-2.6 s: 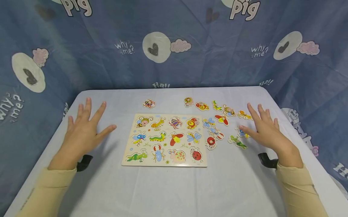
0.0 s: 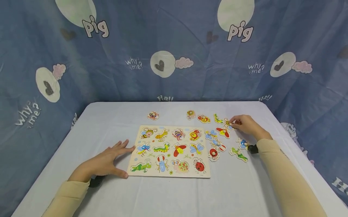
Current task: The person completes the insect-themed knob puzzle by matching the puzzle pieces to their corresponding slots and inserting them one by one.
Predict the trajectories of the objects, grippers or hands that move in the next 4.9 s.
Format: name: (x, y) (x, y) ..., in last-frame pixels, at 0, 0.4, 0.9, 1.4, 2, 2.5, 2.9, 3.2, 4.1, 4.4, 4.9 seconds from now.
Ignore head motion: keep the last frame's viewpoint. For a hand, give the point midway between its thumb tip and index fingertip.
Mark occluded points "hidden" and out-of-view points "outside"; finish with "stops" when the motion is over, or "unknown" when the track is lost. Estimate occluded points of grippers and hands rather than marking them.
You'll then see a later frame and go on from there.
striped bee puzzle piece: (229, 123) (230, 124) (231, 124) (230, 122) (216, 119) (203, 119) (193, 120) (186, 122) (166, 129) (159, 131) (151, 133)
right hand: (224, 124) (225, 125) (226, 124) (225, 121) (210, 119) (199, 119) (189, 120) (181, 122) (163, 129) (157, 130) (148, 133)

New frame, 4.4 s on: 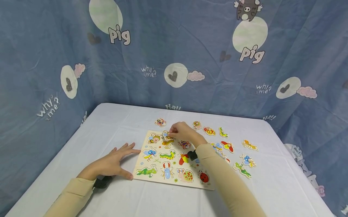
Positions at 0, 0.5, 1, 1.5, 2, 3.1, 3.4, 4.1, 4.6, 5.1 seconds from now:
striped bee puzzle piece: (167, 136) (159, 138) (154, 138) stops
right hand: (164, 135) (156, 138) (151, 139) (149, 140) (149, 140) (153, 138) (161, 135) (175, 132) (190, 131) (207, 132)

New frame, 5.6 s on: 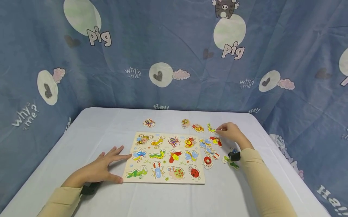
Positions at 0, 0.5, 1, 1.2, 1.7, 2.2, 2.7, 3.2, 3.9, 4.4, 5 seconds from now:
orange ant puzzle piece: (237, 138) (237, 138) (237, 138) (237, 137) (237, 137) (236, 136) (235, 136) (232, 136) (227, 132) (221, 130) (216, 128)
right hand: (211, 131) (225, 136) (231, 140) (232, 139) (232, 138) (232, 137) (229, 137) (228, 137) (222, 133) (215, 130) (211, 128)

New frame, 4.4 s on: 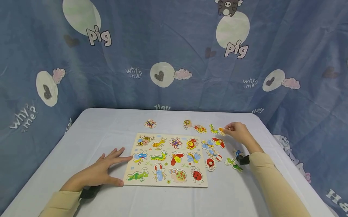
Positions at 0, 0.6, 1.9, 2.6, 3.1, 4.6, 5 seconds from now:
orange ant puzzle piece: (224, 131) (218, 129) (202, 129) (196, 129) (190, 130) (169, 138) (164, 143)
right hand: (218, 131) (213, 129) (198, 128) (191, 128) (184, 130) (165, 137) (159, 141)

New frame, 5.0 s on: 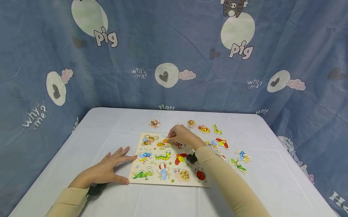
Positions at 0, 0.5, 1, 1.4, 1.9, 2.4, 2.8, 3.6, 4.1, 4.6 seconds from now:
right hand: (163, 141) (160, 142) (159, 142) (158, 143) (158, 143) (158, 143) (158, 143) (153, 129) (148, 125) (150, 124)

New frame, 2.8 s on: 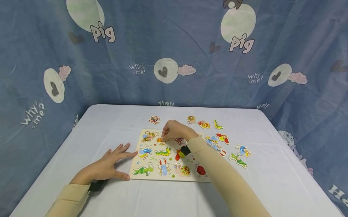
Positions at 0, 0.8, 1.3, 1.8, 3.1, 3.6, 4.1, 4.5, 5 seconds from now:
purple spider puzzle piece: (154, 120) (154, 120) (154, 120) (155, 120) (158, 123) (161, 122) (162, 125) (164, 125) (166, 125)
right hand: (158, 139) (153, 125) (148, 122) (150, 121) (154, 122) (156, 121) (157, 124) (160, 125) (163, 125)

